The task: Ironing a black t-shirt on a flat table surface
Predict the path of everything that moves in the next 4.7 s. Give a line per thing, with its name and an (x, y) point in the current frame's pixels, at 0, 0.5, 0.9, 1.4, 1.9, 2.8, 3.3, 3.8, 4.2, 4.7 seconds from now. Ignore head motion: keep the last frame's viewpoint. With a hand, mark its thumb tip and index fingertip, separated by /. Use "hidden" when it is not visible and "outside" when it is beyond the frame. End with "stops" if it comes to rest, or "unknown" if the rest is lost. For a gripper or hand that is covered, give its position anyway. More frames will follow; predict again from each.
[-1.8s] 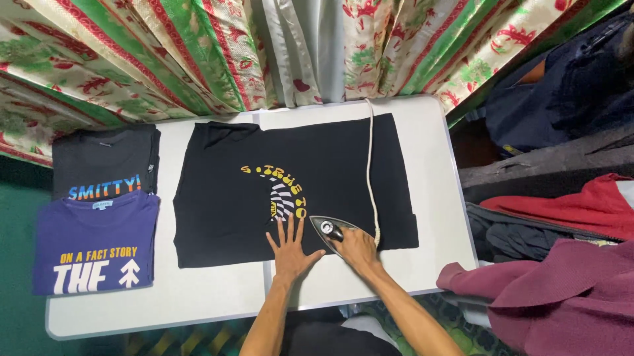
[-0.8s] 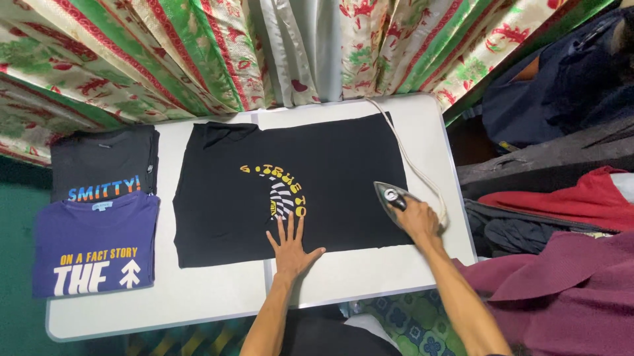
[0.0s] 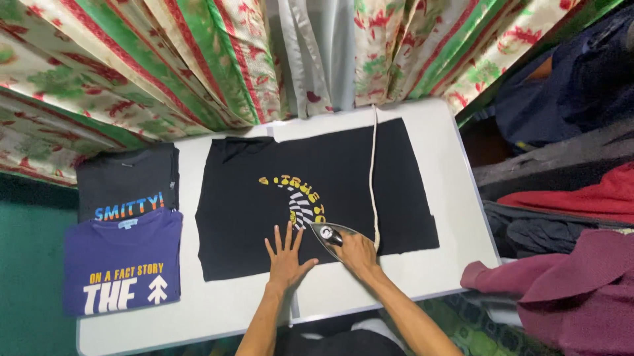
corded clothes iron: (336, 241) (389, 225) (428, 211) (360, 232) (358, 234) (396, 210) (340, 238) (408, 219) (428, 208) (349, 234)
right hand: (332, 241)/(341, 241) (386, 223)/(399, 223) (424, 203)/(438, 208) (353, 231)/(367, 229) (351, 235)/(362, 234) (392, 211)/(404, 212) (335, 238)/(343, 238) (407, 216)/(421, 216) (425, 200)/(437, 205) (345, 237)/(355, 231)

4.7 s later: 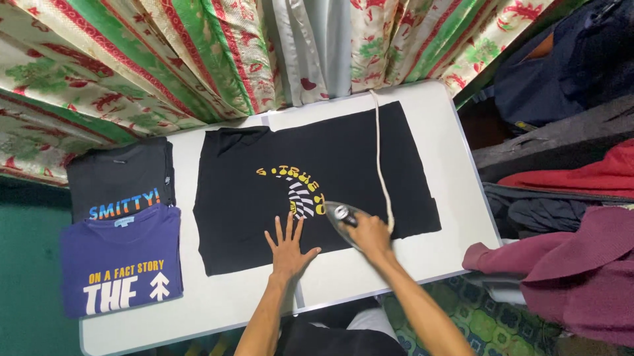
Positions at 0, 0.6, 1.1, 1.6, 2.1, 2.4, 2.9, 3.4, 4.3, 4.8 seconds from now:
corded clothes iron: (348, 222) (369, 217) (425, 199) (351, 220) (352, 220) (393, 209) (432, 196) (351, 226) (404, 208) (429, 194)
right hand: (344, 226)/(354, 219) (367, 217)/(378, 215) (423, 191)/(436, 193) (347, 221)/(360, 218) (346, 223)/(356, 219) (392, 206)/(403, 206) (431, 187)/(444, 191) (348, 232)/(358, 225) (403, 201)/(415, 204) (425, 186)/(437, 191)

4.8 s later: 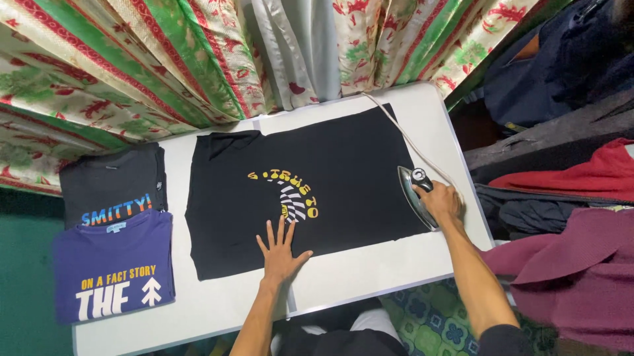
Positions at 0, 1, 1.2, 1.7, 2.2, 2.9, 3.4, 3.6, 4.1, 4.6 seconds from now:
corded clothes iron: (420, 194) (342, 228) (365, 219) (414, 200) (363, 205) (320, 234) (341, 231) (351, 229) (376, 225) (401, 208)
left hand: (314, 251)/(295, 221) (312, 252)/(294, 221) (313, 251)/(294, 221) (314, 251)/(294, 221) (312, 250)/(292, 220) (302, 255)/(281, 225) stops
right hand: (415, 186)/(428, 191) (340, 229)/(349, 225) (363, 218)/(374, 217) (413, 192)/(426, 196) (361, 204)/(374, 203) (321, 240)/(328, 233) (344, 237)/(348, 229) (352, 230)/(360, 228) (374, 225)/(383, 223) (398, 206)/(408, 201)

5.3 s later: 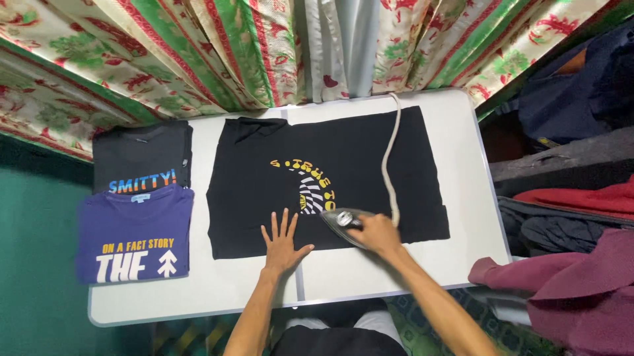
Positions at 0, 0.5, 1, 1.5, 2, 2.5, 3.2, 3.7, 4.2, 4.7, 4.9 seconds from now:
corded clothes iron: (351, 226) (334, 230) (340, 236) (346, 232) (361, 225) (395, 221) (441, 192) (326, 231) (330, 226) (338, 238) (343, 227)
left hand: (315, 246)/(297, 214) (308, 252)/(288, 215) (308, 249)/(287, 215) (306, 245)/(289, 215) (307, 244)/(290, 214) (307, 244)/(290, 213) (309, 247)/(290, 213) (297, 246)/(279, 213) stops
right hand: (349, 232)/(361, 224) (333, 235)/(341, 228) (343, 243)/(346, 234) (346, 237)/(353, 231) (360, 227)/(368, 225) (393, 219)/(402, 217) (437, 188)/(449, 189) (330, 236)/(331, 223) (333, 230)/(340, 226) (344, 244)/(349, 237) (347, 232)/(355, 225)

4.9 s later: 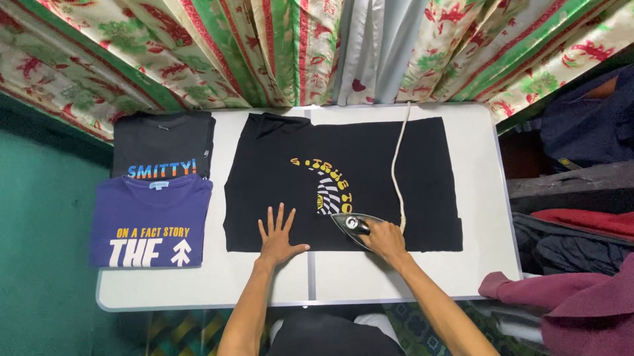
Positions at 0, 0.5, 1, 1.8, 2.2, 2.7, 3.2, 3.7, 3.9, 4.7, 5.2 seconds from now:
corded clothes iron: (358, 229) (361, 238) (363, 237) (349, 231) (335, 236) (344, 228) (367, 224) (391, 221) (374, 230) (438, 212) (404, 229)
left hand: (312, 248)/(295, 209) (311, 248)/(293, 209) (309, 248)/(294, 209) (295, 230)/(288, 210) (294, 229)/(288, 210) (300, 231)/(289, 210) (326, 239)/(302, 209) (341, 240)/(326, 211) (345, 235)/(343, 213) (359, 243)/(344, 215) (373, 245)/(357, 210)
right hand: (362, 234)/(369, 229) (364, 245)/(368, 236) (366, 245)/(371, 237) (353, 241)/(356, 229) (336, 243)/(339, 233) (345, 233)/(353, 226) (369, 229)/(375, 223) (390, 228)/(396, 222) (372, 234)/(379, 227) (437, 212)/(446, 211) (403, 229)/(412, 232)

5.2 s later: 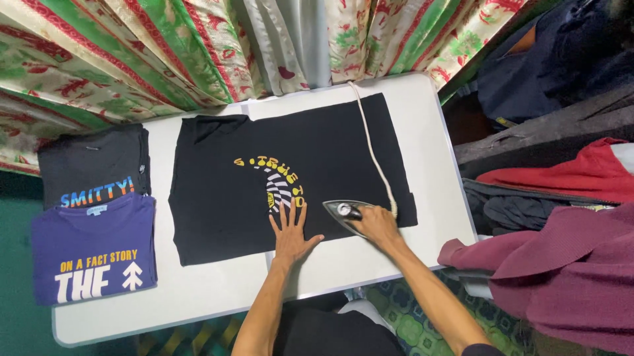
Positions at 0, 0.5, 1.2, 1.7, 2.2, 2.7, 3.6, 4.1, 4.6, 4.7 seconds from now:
corded clothes iron: (352, 216) (399, 193) (299, 233) (335, 213) (327, 224) (369, 200) (388, 199) (365, 212) (390, 203) (398, 200)
left hand: (325, 237)/(306, 204) (324, 237)/(304, 203) (258, 234)/(253, 215) (273, 236)/(256, 215) (289, 234)/(272, 211) (289, 234)/(275, 211) (319, 234)/(301, 209) (331, 235)/(315, 205) stops
right hand: (350, 216)/(361, 217) (396, 188)/(408, 188) (293, 240)/(305, 231) (326, 212)/(342, 208) (320, 227)/(336, 220) (361, 198)/(374, 195) (380, 195)/(398, 193) (356, 214)/(373, 209) (382, 203)/(399, 199) (392, 199)/(409, 194)

